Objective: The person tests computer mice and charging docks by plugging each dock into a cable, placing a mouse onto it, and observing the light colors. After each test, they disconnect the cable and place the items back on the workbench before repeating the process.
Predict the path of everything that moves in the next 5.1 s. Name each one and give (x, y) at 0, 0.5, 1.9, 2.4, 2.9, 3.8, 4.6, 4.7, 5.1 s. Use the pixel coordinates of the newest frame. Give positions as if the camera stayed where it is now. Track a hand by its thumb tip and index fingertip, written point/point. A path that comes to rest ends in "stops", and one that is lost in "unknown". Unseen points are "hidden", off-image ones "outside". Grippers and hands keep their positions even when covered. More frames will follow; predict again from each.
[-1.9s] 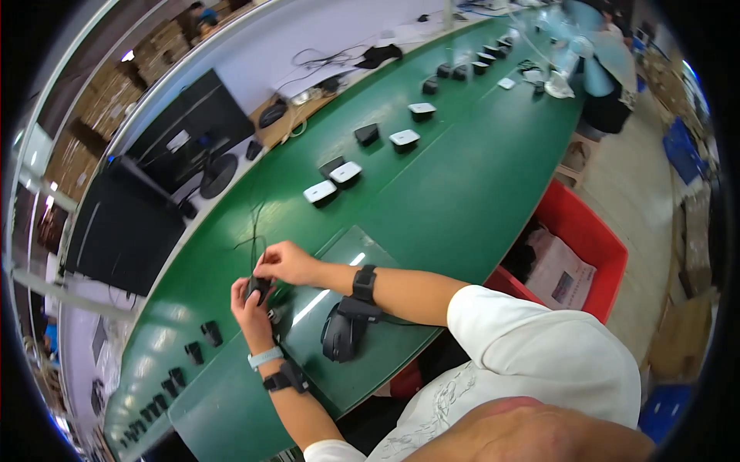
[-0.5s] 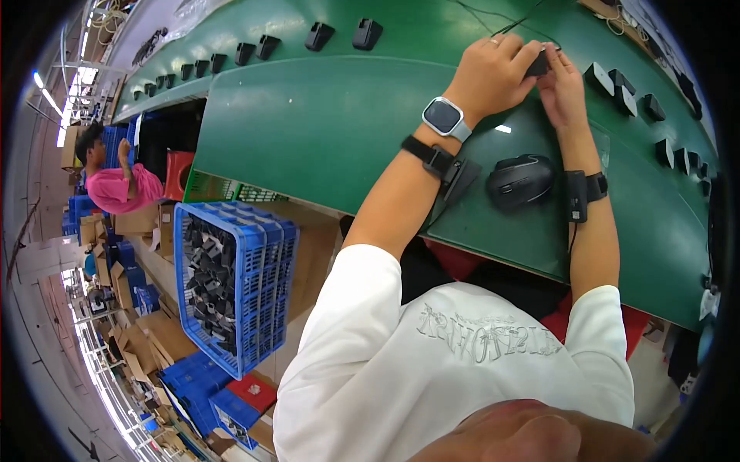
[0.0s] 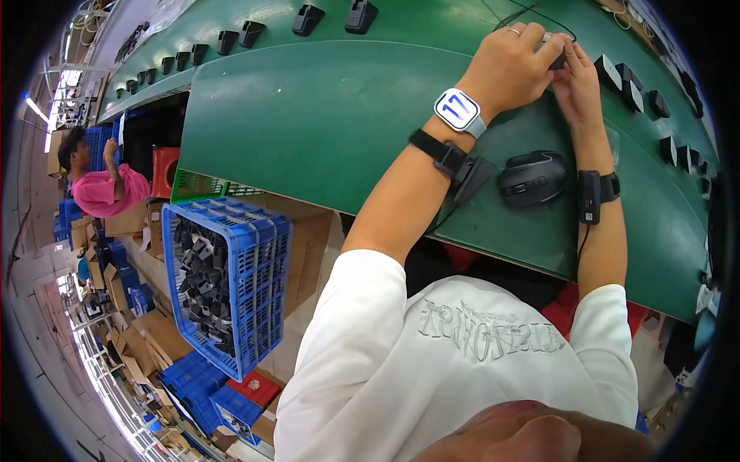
black computer mouse: (533, 179) (533, 179) (533, 179) (547, 118) (547, 31) (534, 32) (505, 125) (507, 130) (522, 158)
black charging dock with white base: (555, 54) (551, 53) (518, 45) (490, 12) (520, 28) (483, 40) (476, 20) (477, 21) (524, 56)
thin black charging cable: (555, 21) (559, 23) (550, 18) outside outside outside outside outside (554, 9)
left hand: (550, 73)/(560, 44) (550, 70)/(562, 34) (513, 44)/(517, 29) (473, 5)/outside (518, 41)/(504, 10) (496, 58)/(501, 32) (482, 22)/(470, 7) (485, 25)/(472, 8) (530, 72)/(532, 41)
right hand: (567, 44)/(554, 34) (566, 44)/(552, 34) (529, 36)/(527, 36) (558, 145)/(548, 93) (548, 40)/(539, 27) (516, 61)/(544, 21) (526, 138)/(494, 112) (530, 134)/(498, 111) (526, 54)/(515, 41)

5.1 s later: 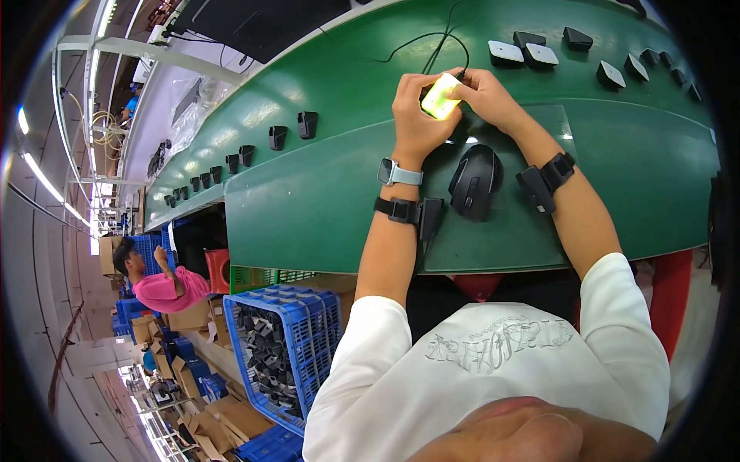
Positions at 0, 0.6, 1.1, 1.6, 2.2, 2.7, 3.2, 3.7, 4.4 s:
black charging dock with white base: (442, 96) (442, 97) (439, 87) (395, 83) (343, 110) stops
black charging dock with white base: (505, 53) (505, 53) (505, 53) (505, 53) (505, 52) (438, 70) (427, 82) (425, 90) (390, 97)
thin black charging cable: (446, 35) (450, 36) (461, 45) (454, 40) (496, 26) (461, 46) (460, 48) (461, 46) (417, 33)
left hand: (455, 105)/(440, 79) (453, 102)/(439, 77) (461, 103)/(436, 74) (409, 86)/(388, 77) (486, 62)/(482, 43) (413, 86)/(401, 63) (435, 102)/(409, 78) (445, 100)/(429, 69) (392, 70)/(401, 67)
right hand: (448, 90)/(438, 83) (445, 88)/(436, 78) (452, 71)/(451, 74) (466, 62)/(464, 71) (490, 44)/(486, 44) (460, 60)/(451, 65) (450, 71)/(448, 74) (449, 76)/(448, 77) (520, 190)/(471, 168)

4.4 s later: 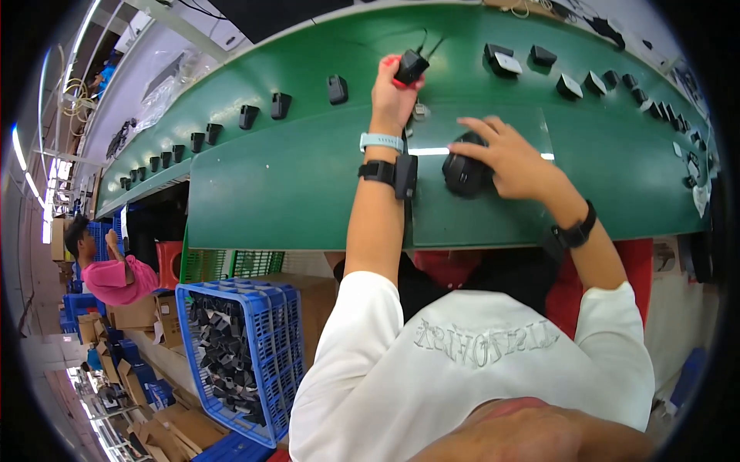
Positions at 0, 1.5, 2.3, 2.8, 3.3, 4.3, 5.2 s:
black computer mouse: (467, 165) (436, 67) (442, 150) (453, 161) stops
black charging dock with white base: (409, 67) (433, 75) (414, 66) (453, 79) (453, 73) (451, 71) (461, 77)
thin black charging cable: (421, 31) (381, 57) (391, 29) (460, 43) (456, 39) (460, 53) (463, 41)
left hand: (391, 60)/(399, 58) (425, 93)/(424, 69) (413, 75)/(394, 61) (448, 96)/(443, 71) (445, 90)/(438, 70) (449, 95)/(433, 70) (452, 98)/(445, 82)
right hand: (500, 176)/(458, 152) (441, 90)/(450, 55) (452, 133)/(432, 124) (443, 87)/(437, 78) (446, 80)/(436, 71) (446, 74)/(442, 70) (451, 79)/(444, 73)

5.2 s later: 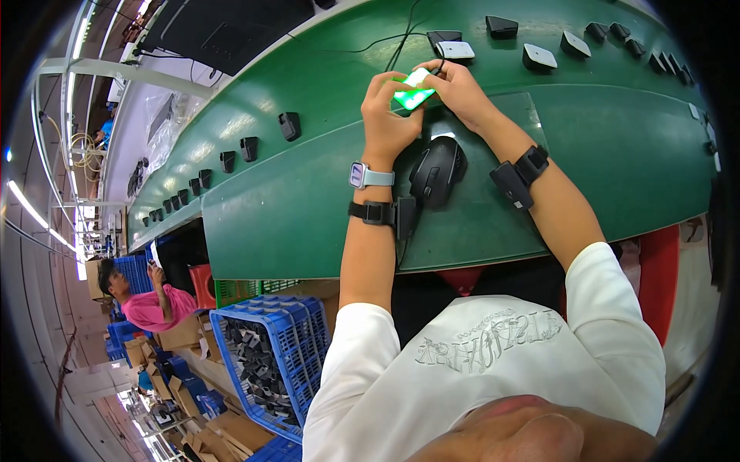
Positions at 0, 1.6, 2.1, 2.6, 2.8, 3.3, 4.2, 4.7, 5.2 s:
black computer mouse: (437, 172) (437, 172) (437, 172) (437, 172) (437, 172) (440, 175) (428, 60) (405, 81) (431, 163)
black charging dock with white base: (414, 89) (404, 84) (398, 80) (402, 78) (403, 78) (350, 81) (399, 79) (387, 102) (368, 84)
thin black charging cable: (423, 33) (414, 42) (412, 47) (413, 44) (412, 43) (353, 33) (361, 38) (341, 72) (340, 44)
left hand: (425, 102)/(410, 88) (419, 93)/(401, 79) (412, 88)/(393, 74) (407, 91)/(395, 70) (404, 90)/(394, 71) (344, 82)/(353, 71) (408, 91)/(395, 86) (407, 106)/(398, 82) (382, 83)/(363, 71)
right hand: (420, 80)/(413, 74) (417, 79)/(409, 71) (415, 83)/(404, 71) (420, 79)/(409, 68) (420, 77)/(408, 67) (464, 173)/(411, 152) (428, 75)/(427, 49) (415, 107)/(416, 60) (450, 157)/(418, 147)

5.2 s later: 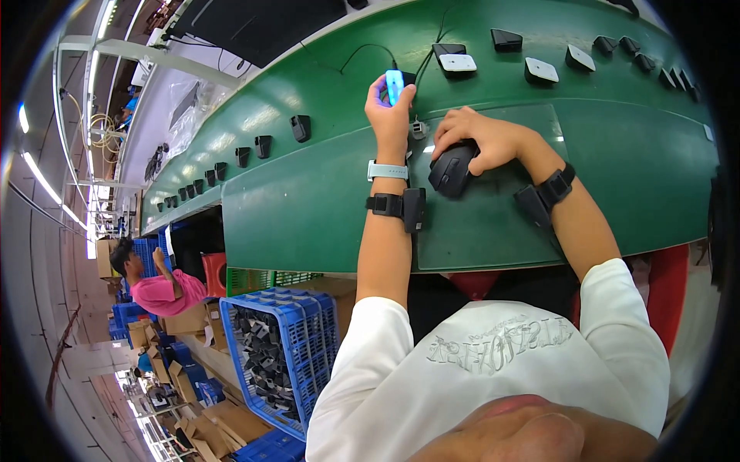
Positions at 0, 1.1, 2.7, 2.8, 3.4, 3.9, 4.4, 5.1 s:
black computer mouse: (454, 169) (472, 177) stops
black charging dock with white base: (399, 87) (444, 92) (455, 90) (455, 90) (356, 105) (342, 114) stops
black charging dock with white base: (458, 65) (458, 65) (458, 65) (458, 65) (458, 65) (495, 66) (460, 100) (430, 110)
thin black charging cable: (372, 45) (470, 50) (476, 55) (476, 55) (470, 48) (480, 42) (472, 53) (464, 54)
left hand: (411, 86)/(393, 74) (454, 101)/(440, 77) (455, 104)/(450, 72) (455, 104)/(450, 72) (376, 96)/(349, 83) (447, 87)/(440, 62) (416, 88)/(429, 77) (419, 81)/(437, 83)
right hand: (474, 164)/(443, 151) (461, 81)/(452, 72) (464, 71)/(459, 76) (464, 71)/(459, 76) (457, 71)/(456, 77) (468, 62)/(460, 65) (465, 76)/(457, 75) (456, 97)/(455, 93)

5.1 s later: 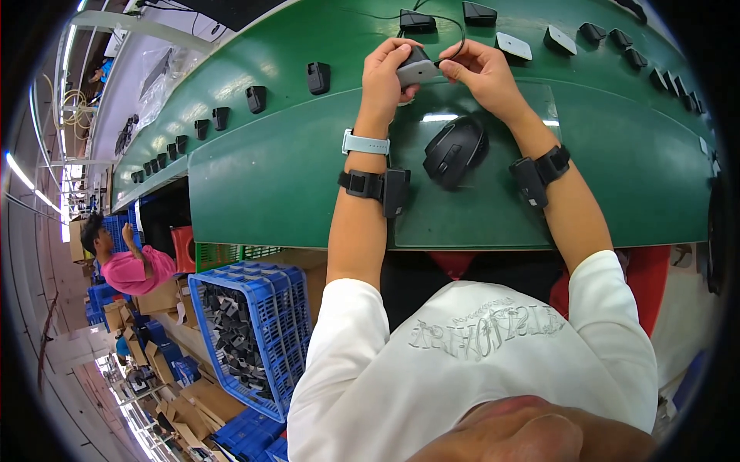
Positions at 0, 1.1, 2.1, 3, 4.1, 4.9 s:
black computer mouse: (456, 151) (430, 122) (443, 50) (452, 33) (448, 36) (451, 44)
black charging dock with white base: (416, 68) (382, 44) (363, 62) (429, 50) stops
thin black charging cable: (456, 22) (337, 20) (318, 55) (376, 18) (375, 30) (377, 20)
left hand: (403, 46)/(422, 50) (358, 43)/(374, 33) (361, 40)/(358, 44) (436, 63)/(415, 31) (436, 73)/(420, 45) (430, 60)/(417, 33)
right hand: (442, 66)/(441, 62) (455, 130)/(422, 94) (452, 55)/(439, 39) (452, 49)/(452, 25) (447, 53)/(449, 27) (445, 67)/(451, 27)

